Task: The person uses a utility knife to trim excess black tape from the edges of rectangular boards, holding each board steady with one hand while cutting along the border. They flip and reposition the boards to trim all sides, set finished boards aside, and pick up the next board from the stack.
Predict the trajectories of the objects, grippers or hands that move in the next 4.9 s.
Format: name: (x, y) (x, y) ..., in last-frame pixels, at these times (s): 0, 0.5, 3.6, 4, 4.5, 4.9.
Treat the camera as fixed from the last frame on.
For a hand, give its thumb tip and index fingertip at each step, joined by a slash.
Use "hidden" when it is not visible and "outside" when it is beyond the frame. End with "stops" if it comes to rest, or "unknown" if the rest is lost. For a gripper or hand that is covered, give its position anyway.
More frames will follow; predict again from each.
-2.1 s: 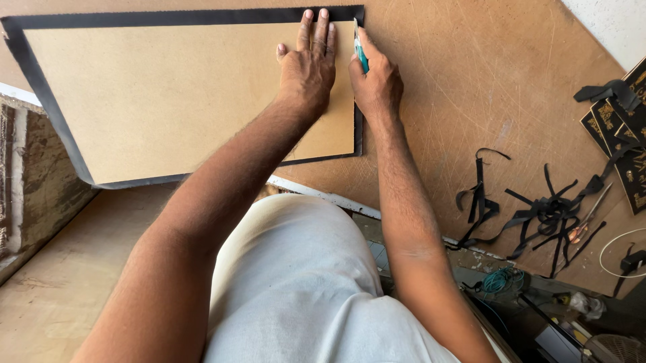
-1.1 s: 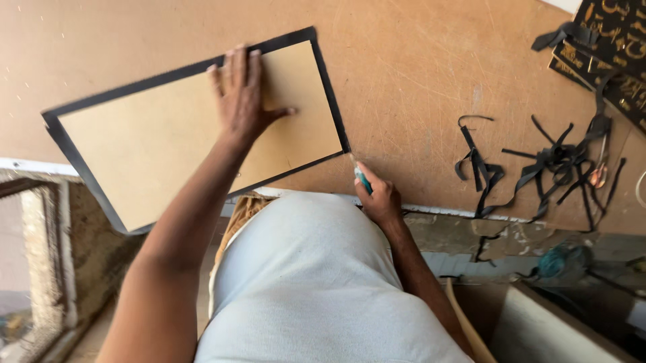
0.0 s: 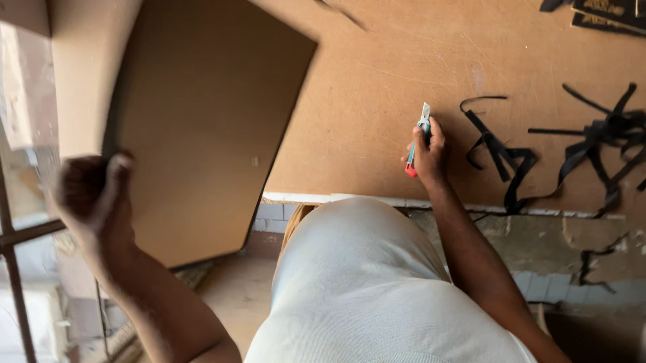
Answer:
teal utility knife: (420, 136) (415, 134) (375, 191) (345, 160) (551, 203) (523, 220)
black and gold calligraphy board with tan back: (202, 126) (256, 136) hidden (248, 144) (228, 136) (146, 101)
long black tape strip: hidden hidden hidden (301, 114) (425, 132) (444, 144)
left hand: (122, 164)/(111, 173) (228, 164)/(204, 177) unknown
right hand: (417, 129)/(418, 123) (411, 131)/(412, 118) (370, 190)/(362, 172) (343, 164)/(351, 160) (537, 191)/(549, 195) (522, 207)/(543, 212)

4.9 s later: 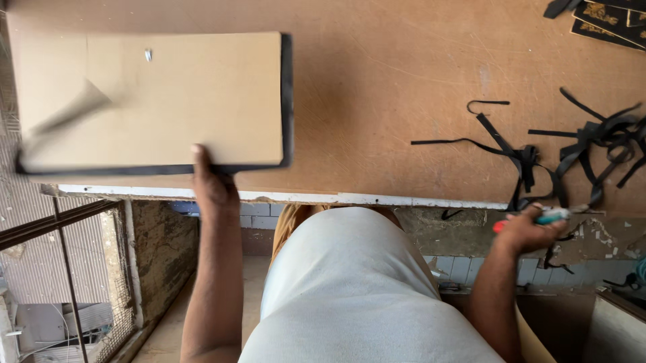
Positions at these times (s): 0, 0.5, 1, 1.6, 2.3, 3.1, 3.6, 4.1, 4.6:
teal utility knife: (540, 218) (378, 128) (263, 57) (266, 58) (321, 164) (424, 97) (422, 113) (433, 138) (550, 137)
black and gold calligraphy board with tan back: (156, 101) (194, 141) (187, 143) (188, 145) (190, 142) (197, 139) (244, 182) (322, 209) (206, 135)
short black tape strip: hidden hidden hidden hidden (306, 78) (306, 78) (306, 78) (428, 80) (603, 83)
left hand: (198, 149)/(214, 143) (260, 167)/(265, 180) (262, 126)/(237, 55) (255, 103)/(242, 53) (268, 128)/(246, 57) (232, 108)/(183, 76) (208, 160)/(188, 155) (284, 208)/(274, 203) (152, 214)/(162, 216)
right hand: (540, 206)/(559, 210) (369, 128)/(374, 117) (259, 59)/(256, 29) (263, 61)/(259, 36) (317, 161)/(312, 141) (414, 84)/(438, 77) (409, 105)/(425, 96) (414, 155)/(417, 133) (522, 137)/(570, 117)

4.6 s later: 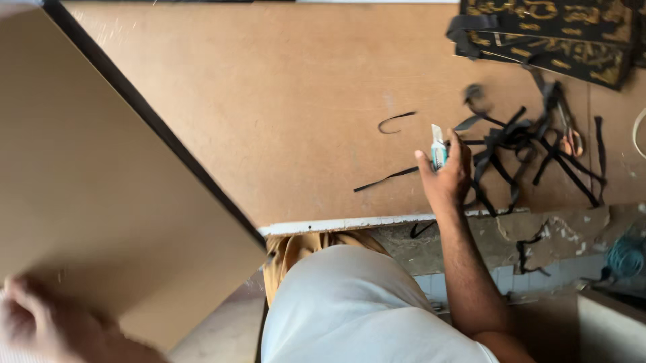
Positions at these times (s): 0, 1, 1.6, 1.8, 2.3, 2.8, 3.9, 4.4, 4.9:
teal utility knife: (439, 151) (149, 113) (93, 89) (99, 88) (170, 128) (296, 208) (434, 183) (449, 182) (513, 62)
black and gold calligraphy board with tan back: (101, 192) (159, 180) (142, 172) (144, 173) (157, 178) (180, 184) (269, 100) (440, 116) outside
long black tape strip: hidden hidden hidden hidden hidden (229, 159) (380, 168) hidden hidden
left hand: (32, 280)/(45, 281) (180, 170)/(129, 122) (148, 163)/(132, 120) (145, 162)/(132, 118) (181, 168)/(129, 120) (186, 162)/(148, 137) (253, 193)/(250, 174) (374, 192)/(391, 162) (289, 187)/(266, 159)
right hand: (416, 154)/(450, 131) (148, 119)/(140, 99) (76, 88)/(89, 86) (80, 88)/(92, 87) (166, 131)/(153, 115) (295, 208)/(280, 195) (415, 184)/(416, 170) (431, 168)/(436, 176) (497, 52)/(507, 41)

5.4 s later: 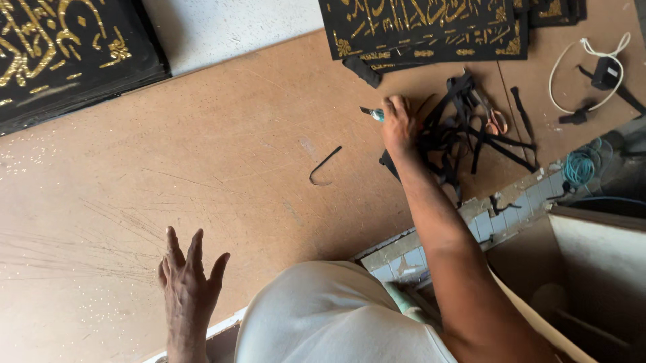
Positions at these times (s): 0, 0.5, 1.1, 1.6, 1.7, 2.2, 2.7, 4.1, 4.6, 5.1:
teal utility knife: (378, 114) (489, 230) (366, 99) (391, 138) (422, 174) (445, 204) (469, 235) (143, 216) (140, 215) (178, 239)
black and gold calligraphy board with tan back: (55, 45) (55, 45) outside outside outside outside outside outside outside outside
tangled bunch of black tape scraps: (444, 126) (483, 202) hidden hidden hidden hidden hidden hidden hidden hidden
wide black tape scrap: (361, 71) (361, 71) (361, 69) (389, 84) (415, 139) hidden hidden hidden hidden hidden
left hand: (226, 257)/(198, 232) (197, 232)/(171, 202) (94, 102)/(23, 50) (78, 129)/(70, 102) (112, 166)/(105, 141) (29, 361)/(29, 350) outside (168, 254)/(126, 221) (169, 255)/(128, 221) (179, 272)/(126, 223)
right hand: (389, 108)/(383, 94) (480, 230)/(490, 232) (361, 95)/(374, 76) (390, 137)/(395, 126) (420, 169)/(429, 161) (472, 255)/(479, 258) (479, 219)/(480, 219) (140, 222)/(130, 201) (135, 222)/(128, 200) (175, 245)/(162, 225)

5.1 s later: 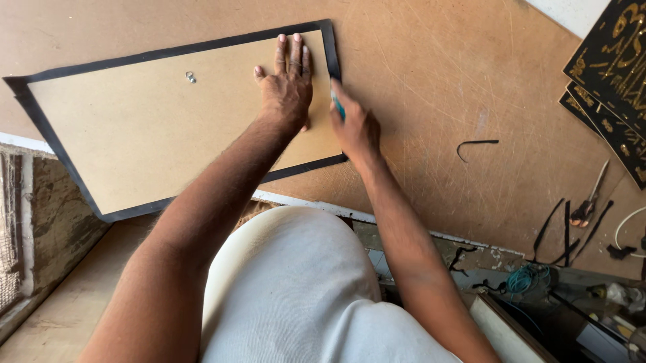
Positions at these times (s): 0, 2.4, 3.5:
teal utility knife: (338, 105) (432, 172) (301, 65)
black and gold calligraphy board with tan back: (187, 119) (298, 130) (239, 125)
left hand: (301, 131)/(304, 48) (281, 159)/(265, 164) (279, 129)/(236, 59)
right hand: (333, 107)/(336, 80) (431, 159)/(434, 142) (291, 61)/(286, 29)

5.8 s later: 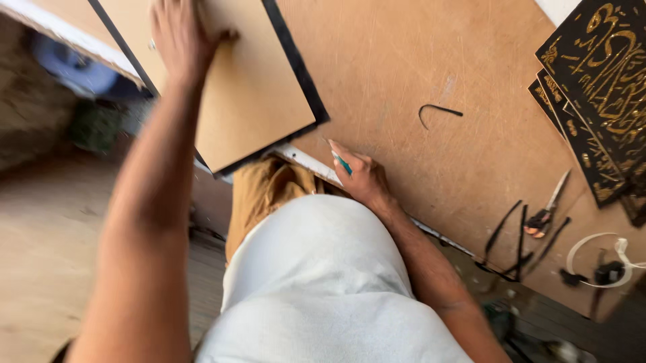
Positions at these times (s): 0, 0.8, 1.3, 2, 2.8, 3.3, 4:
teal utility knife: (342, 162) (409, 152) (436, 275) outside outside (269, 125) (421, 198)
black and gold calligraphy board with tan back: hidden outside outside outside outside outside (113, 4)
long black tape strip: (298, 63) (322, 60) hidden hidden hidden hidden hidden
right hand: (336, 161)/(335, 138) (399, 153)/(405, 156) (447, 267)/(467, 281) outside outside (267, 123)/(273, 100) (426, 185)/(446, 195)

